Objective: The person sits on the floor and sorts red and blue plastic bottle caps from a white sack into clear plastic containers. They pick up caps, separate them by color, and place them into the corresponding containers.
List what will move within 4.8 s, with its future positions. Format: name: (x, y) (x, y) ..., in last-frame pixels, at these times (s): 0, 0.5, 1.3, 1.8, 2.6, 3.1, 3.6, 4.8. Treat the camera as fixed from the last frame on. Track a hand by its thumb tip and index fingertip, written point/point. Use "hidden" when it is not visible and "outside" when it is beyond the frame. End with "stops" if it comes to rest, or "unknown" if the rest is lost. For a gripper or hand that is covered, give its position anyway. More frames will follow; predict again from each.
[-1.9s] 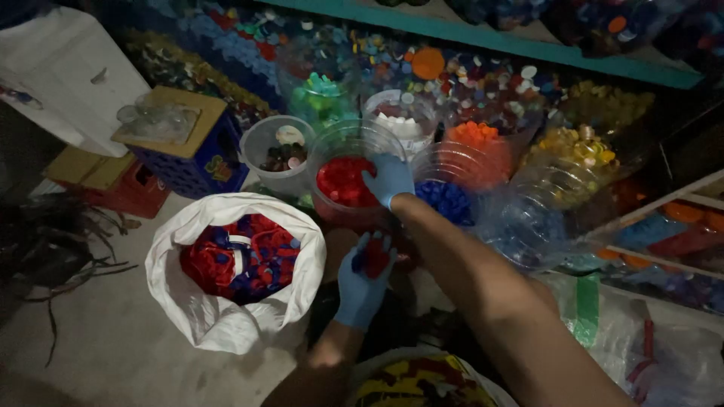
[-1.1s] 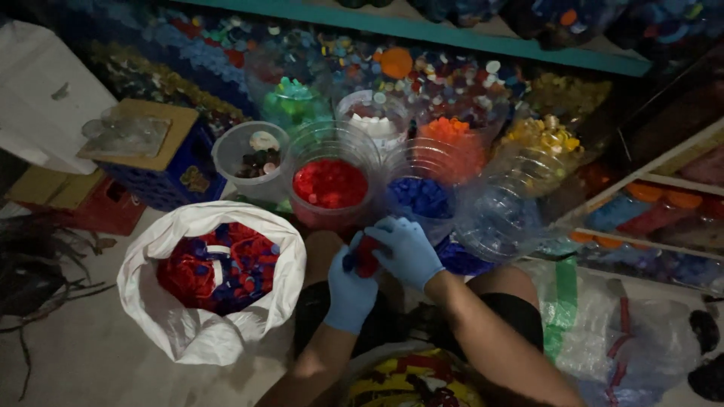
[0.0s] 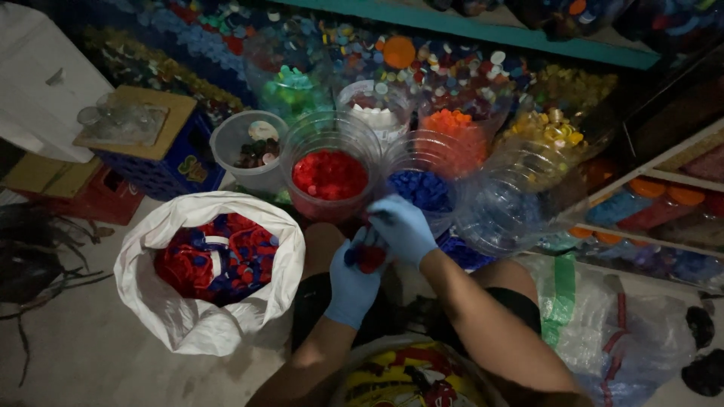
handful of red and blue bottle caps: (365, 258) (355, 255) (355, 253) (354, 249) (344, 249) stops
left hand: (345, 228)/(361, 225) (340, 232)/(354, 226) (332, 237)/(348, 231) (336, 227)/(351, 215) (330, 228)/(345, 216) (326, 232)/(340, 219) (323, 232)/(333, 219) (333, 226)/(345, 215)
right hand: (373, 214)/(371, 211) (344, 158)/(346, 152) (354, 224)/(353, 216) (374, 256)/(364, 236) (364, 202)/(359, 181) (351, 172)/(355, 158) (347, 224)/(347, 204) (359, 204)/(361, 188)

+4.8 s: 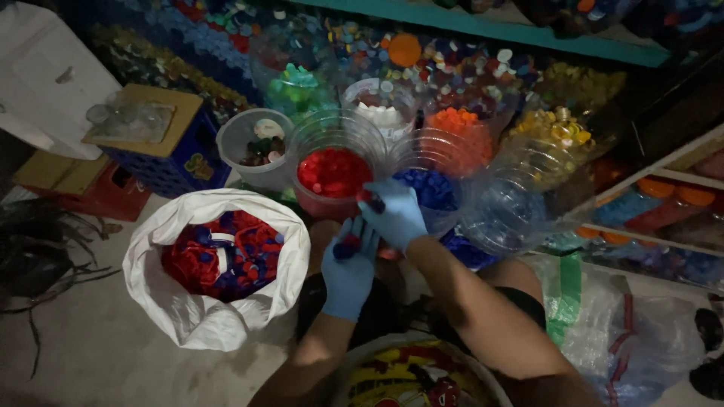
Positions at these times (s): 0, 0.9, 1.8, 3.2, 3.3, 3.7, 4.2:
handful of red and blue bottle caps: (346, 246) (346, 247) (369, 252) (347, 250) (348, 248) (366, 256) (363, 254)
red bottle cap: hidden hidden hidden (354, 244) (355, 242) (370, 242) (389, 242)
left hand: (337, 225)/(349, 215) (335, 232)/(347, 217) (362, 239)/(375, 224) (338, 230)/(346, 218) (351, 230)/(356, 213) (365, 236)/(371, 223) (363, 235)/(369, 218)
right hand: (363, 203)/(364, 188) (356, 201)/(346, 182) (383, 257)/(375, 237) (352, 187)/(352, 168) (354, 213)/(351, 191) (382, 262)/(374, 239) (386, 250)/(385, 230)

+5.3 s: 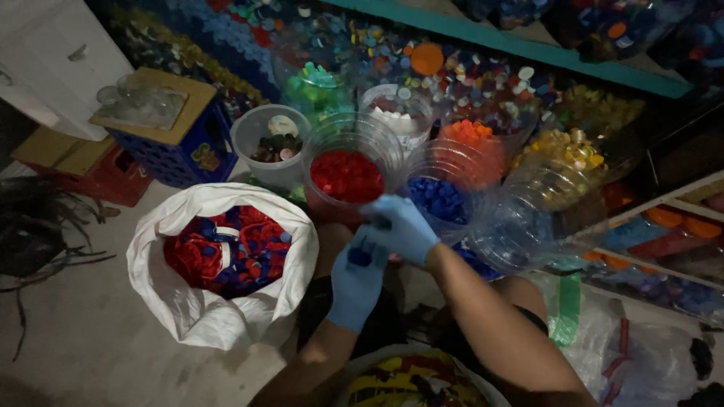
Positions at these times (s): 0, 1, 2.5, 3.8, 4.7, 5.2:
handful of red and blue bottle caps: (360, 257) (433, 263) hidden hidden hidden hidden
left hand: (358, 246)/(361, 240) (409, 249)/(427, 245) (408, 257)/(431, 250) (376, 241)/(394, 232) (270, 287)/(250, 257) (271, 281)/(259, 254)
right hand: (368, 235)/(362, 213) (436, 274)/(445, 254) (403, 284)/(401, 261) (439, 221)/(439, 205) (340, 276)/(329, 261) (242, 237)/(253, 229)

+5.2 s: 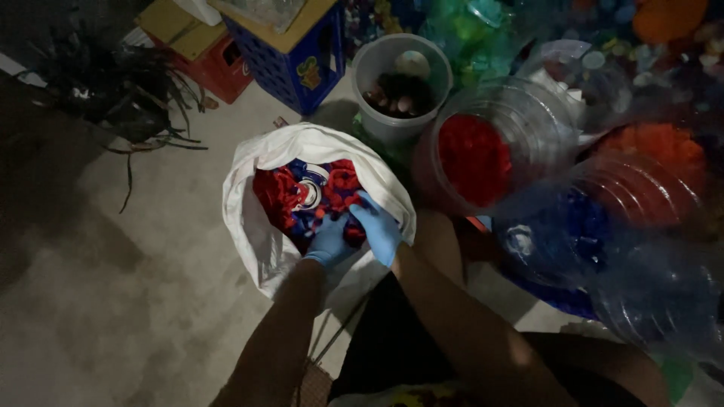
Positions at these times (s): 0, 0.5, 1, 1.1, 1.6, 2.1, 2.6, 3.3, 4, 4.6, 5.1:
handful of red and blue bottle caps: (352, 230) (344, 227) (338, 218) (345, 220) (342, 221) (368, 212) (372, 215) (539, 293) (672, 383) (612, 315) (595, 312)
left hand: (354, 248)/(349, 212) (348, 215)/(346, 202) (317, 196)/(319, 193) (326, 199)/(331, 195) (317, 213)/(328, 204) (358, 208)/(363, 204) (347, 220)/(350, 194) (510, 292)/(513, 259) (629, 386)/(619, 359) (555, 215)/(552, 205) (483, 138)/(481, 137)
right hand: (345, 203)/(356, 192) (352, 194)/(359, 202) (349, 197)/(353, 197) (351, 194)/(351, 194) (347, 199)/(341, 195) (367, 196)/(367, 194) (395, 185)/(380, 191) (568, 285)/(553, 264) (711, 395)/(704, 363) (660, 317)/(644, 290) (642, 312)/(618, 286)

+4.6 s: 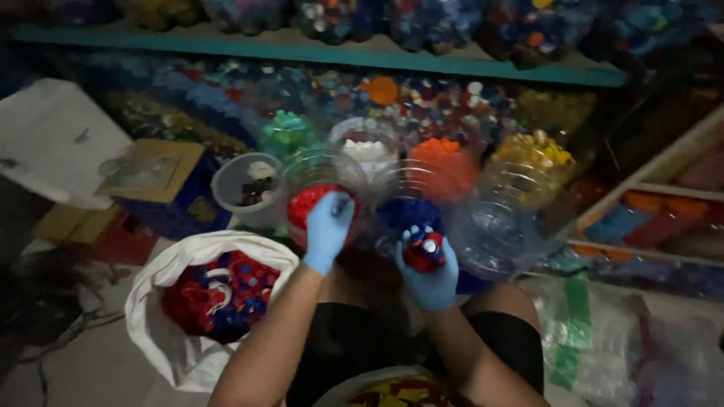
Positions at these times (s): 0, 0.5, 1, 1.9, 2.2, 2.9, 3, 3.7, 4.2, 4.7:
handful of red and blue bottle caps: (424, 252) (413, 256) (417, 260) (423, 265) (421, 266) (419, 269) (417, 268) (419, 267) (425, 269) (418, 270)
red bottle cap: hidden hidden hidden (392, 258) (318, 196) hidden hidden hidden hidden hidden
left hand: (352, 208)/(349, 203) (314, 189)/(315, 190) (375, 243)/(372, 232) (392, 259)/(391, 252) (328, 195)/(325, 189) (313, 183)/(312, 179) (323, 185)/(322, 180) (425, 288)/(409, 283) (418, 283)/(411, 281) (324, 191)/(315, 197)
right hand: (445, 238)/(429, 227) (430, 239)/(418, 233) (436, 243)/(422, 237) (441, 249)/(426, 241) (438, 253)/(426, 245) (435, 253)/(422, 248) (434, 252)/(420, 247) (437, 247)/(421, 243) (440, 249)/(425, 243) (435, 257)/(422, 252)

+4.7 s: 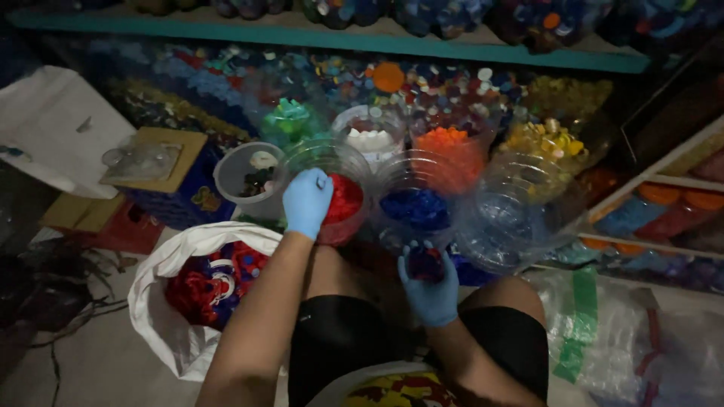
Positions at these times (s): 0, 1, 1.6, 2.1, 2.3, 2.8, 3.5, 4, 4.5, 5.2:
handful of red and blue bottle caps: (425, 263) (417, 265) (415, 274) stops
left hand: (328, 182)/(319, 188) (406, 238)/(405, 226) (427, 254)/(414, 257) (417, 222)/(411, 213) (379, 189)/(380, 188) (328, 166)/(324, 160) (407, 260)/(399, 256) (403, 272)/(399, 267) (402, 265)/(396, 266) (399, 263)/(396, 259)
right hand: (443, 250)/(429, 244) (436, 248)/(417, 245) (432, 252)/(416, 249) (434, 253)/(413, 248) (432, 251)/(412, 248) (430, 249)/(412, 247) (436, 250)/(415, 245) (431, 253)/(416, 246) (429, 253)/(411, 245) (399, 276)/(409, 252)

